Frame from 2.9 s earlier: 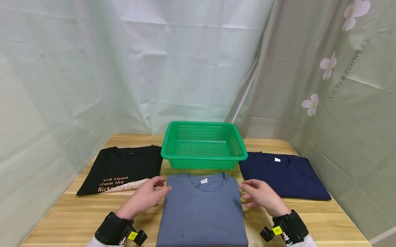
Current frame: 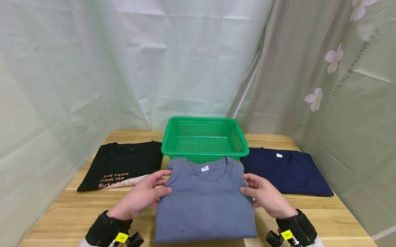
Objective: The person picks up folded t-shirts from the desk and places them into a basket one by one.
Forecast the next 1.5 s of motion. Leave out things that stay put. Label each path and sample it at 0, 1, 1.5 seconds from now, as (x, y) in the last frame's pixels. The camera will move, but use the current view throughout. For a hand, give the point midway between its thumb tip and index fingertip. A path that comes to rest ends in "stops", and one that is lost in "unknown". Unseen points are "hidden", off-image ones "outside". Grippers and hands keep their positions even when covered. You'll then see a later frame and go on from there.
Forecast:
folded gray-blue t-shirt: (205, 199) (206, 183) (206, 175)
left hand: (166, 181) (166, 167) (166, 159)
right hand: (233, 184) (234, 169) (232, 159)

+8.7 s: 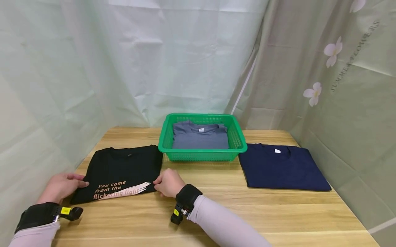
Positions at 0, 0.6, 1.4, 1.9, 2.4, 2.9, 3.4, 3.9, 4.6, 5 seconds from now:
folded black printed t-shirt: (120, 172) (121, 184) (118, 195) (116, 201) (117, 200) (116, 200) (116, 200) (112, 194) (111, 183) (125, 177)
left hand: (77, 180) (75, 193) (71, 205) unknown
right hand: (147, 187) (147, 202) (145, 219) (145, 224) (155, 188) (147, 189) (143, 190) (143, 184) (148, 169) (160, 162)

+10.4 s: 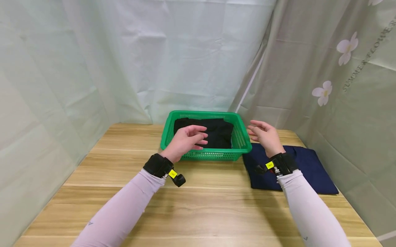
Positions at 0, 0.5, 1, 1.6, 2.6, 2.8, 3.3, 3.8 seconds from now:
folded navy t-shirt: (288, 168) (288, 168) (288, 168) (286, 168) (288, 173) (289, 176) (292, 185) (294, 195)
left hand: (198, 133) (225, 152) (242, 174) (252, 179) (252, 187) (253, 191) (254, 201) (257, 216)
right hand: (244, 124) (267, 131) (288, 147) (309, 165) (310, 172) (312, 176) (317, 185) (321, 196)

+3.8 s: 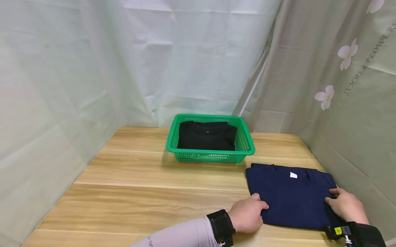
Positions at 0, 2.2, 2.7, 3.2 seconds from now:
folded navy t-shirt: (296, 196) (307, 199) (315, 192) (313, 185)
left hand: (259, 215) (255, 184) (263, 179) (258, 171)

